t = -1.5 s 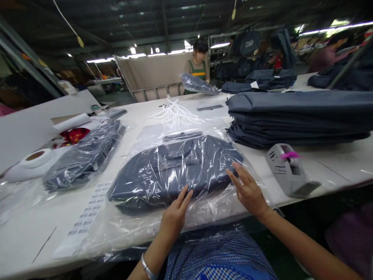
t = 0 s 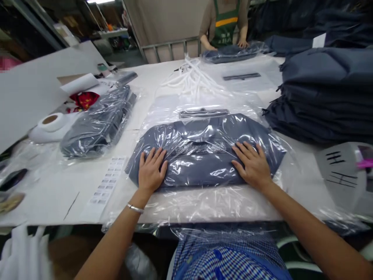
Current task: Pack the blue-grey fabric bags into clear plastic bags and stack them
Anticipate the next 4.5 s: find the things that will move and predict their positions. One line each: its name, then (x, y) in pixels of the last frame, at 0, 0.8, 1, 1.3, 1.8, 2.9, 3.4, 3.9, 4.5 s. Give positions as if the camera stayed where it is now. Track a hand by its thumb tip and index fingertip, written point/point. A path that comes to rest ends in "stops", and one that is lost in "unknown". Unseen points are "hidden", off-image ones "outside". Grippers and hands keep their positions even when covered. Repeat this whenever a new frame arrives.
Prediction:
blue-grey fabric bag in clear plastic: (204, 152) (196, 150) (192, 149) (188, 149) (187, 151) (193, 148) (209, 148) stops
left hand: (166, 163)/(166, 151) (174, 184)/(176, 169) (172, 185)/(175, 171) (171, 186)/(175, 171) (172, 188)/(175, 171) (170, 185)/(176, 172) (162, 208)/(165, 192) (143, 197)/(149, 191) (145, 161)/(144, 166)
right hand: (234, 160)/(232, 145) (247, 197)/(236, 185) (259, 209)/(247, 195) (288, 193)/(284, 178) (353, 204)/(354, 186) (253, 146)/(254, 147) (250, 148)/(254, 151) stops

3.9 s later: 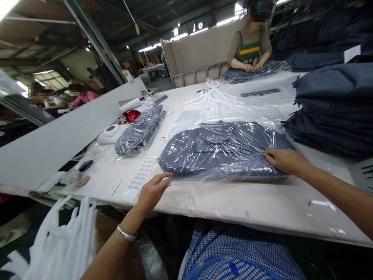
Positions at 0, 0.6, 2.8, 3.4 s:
blue-grey fabric bag in clear plastic: (224, 152) (223, 152) (209, 153) (226, 152)
left hand: (168, 184)/(172, 182) (171, 159)/(170, 164) (166, 158)/(166, 161) (172, 155)/(164, 159)
right hand: (265, 156)/(271, 160) (266, 155)/(270, 159) (276, 151)/(276, 153) (274, 155)/(279, 158)

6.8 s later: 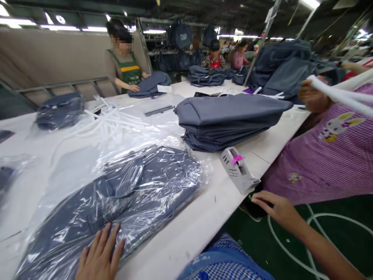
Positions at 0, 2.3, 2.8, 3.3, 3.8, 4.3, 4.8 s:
blue-grey fabric bag in clear plastic: (119, 210) hidden hidden (113, 214) (149, 197) stops
strip of clear tape: hidden hidden (256, 190) (238, 199) (108, 238) (76, 252) (76, 224)
right hand: (254, 201)/(251, 200) (258, 174)/(255, 173) (259, 192)/(255, 191) (241, 202)/(237, 201) (111, 239)/(113, 239) (80, 254)/(87, 243) (68, 225)/(79, 216)

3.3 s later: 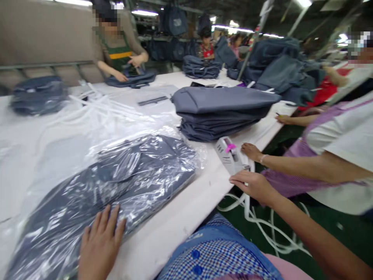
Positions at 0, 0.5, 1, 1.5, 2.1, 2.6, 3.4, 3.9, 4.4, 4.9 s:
blue-grey fabric bag in clear plastic: (111, 198) (145, 183) (143, 186) (144, 183) (137, 186) (135, 181) (11, 167) (162, 189) (159, 180) (159, 180)
strip of clear tape: (231, 180) (111, 215) (76, 233) (74, 207) hidden hidden hidden hidden hidden hidden
left hand: (121, 225)/(119, 208) (128, 219)/(122, 206) (129, 219)/(122, 206) (128, 220)/(123, 206) (142, 218)/(141, 201) (127, 210)/(134, 186) outside (125, 228)/(137, 215) outside outside
right hand: (233, 183)/(229, 183) (114, 215)/(116, 216) (80, 234)/(86, 224) (66, 208)/(76, 200) (162, 214)/(162, 209) (154, 202)/(154, 196) (135, 143)/(140, 125) (140, 149)/(145, 145) outside outside

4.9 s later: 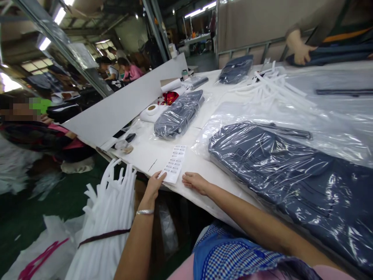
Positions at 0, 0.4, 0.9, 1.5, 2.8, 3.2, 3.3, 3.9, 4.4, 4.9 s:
white sheet of barcode labels: (174, 164) (181, 167) (182, 164) (184, 163) (182, 166) (182, 166) (182, 166) (186, 169) (187, 164) (187, 164)
small barcode sticker: hidden hidden hidden hidden (173, 174) (178, 169) (178, 169) (176, 165) (192, 158) (265, 177)
left hand: (167, 172)/(165, 172) (175, 179)/(169, 171) (182, 178)/(183, 170) (183, 178)/(185, 172) (173, 172)/(169, 168) (179, 173)/(177, 167) (178, 173)/(177, 167) (173, 166)/(169, 161) (193, 163)/(188, 155) (252, 186)/(271, 182)
right hand: (181, 176)/(181, 174) (181, 179)/(183, 178) (184, 180)/(186, 181) (183, 180)/(185, 184) (188, 177)/(188, 167) (183, 167)/(181, 168) (183, 168)/(181, 169) (192, 177)/(185, 175) (206, 174)/(202, 169) (272, 184)/(260, 179)

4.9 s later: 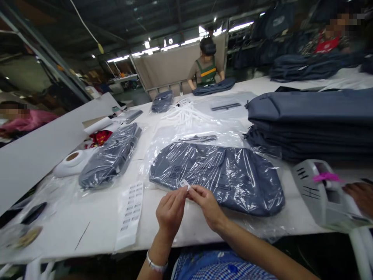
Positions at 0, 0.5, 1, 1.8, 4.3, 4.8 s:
blue-grey fabric bag in clear plastic: (216, 176) (216, 176) (216, 176) (216, 176) (76, 136) (107, 128)
small barcode sticker: (185, 185) (209, 174) (206, 161) (204, 167) (98, 127) hidden
left hand: (183, 197)/(188, 188) (194, 168)/(194, 161) (202, 154)/(201, 148) (200, 161)/(200, 152) (53, 182)/(59, 179) unknown
right hand: (188, 189)/(183, 189) (211, 173)/(209, 176) (205, 158)/(205, 159) (206, 163)/(207, 165) (122, 72)/(131, 63) (196, 166)/(188, 165)

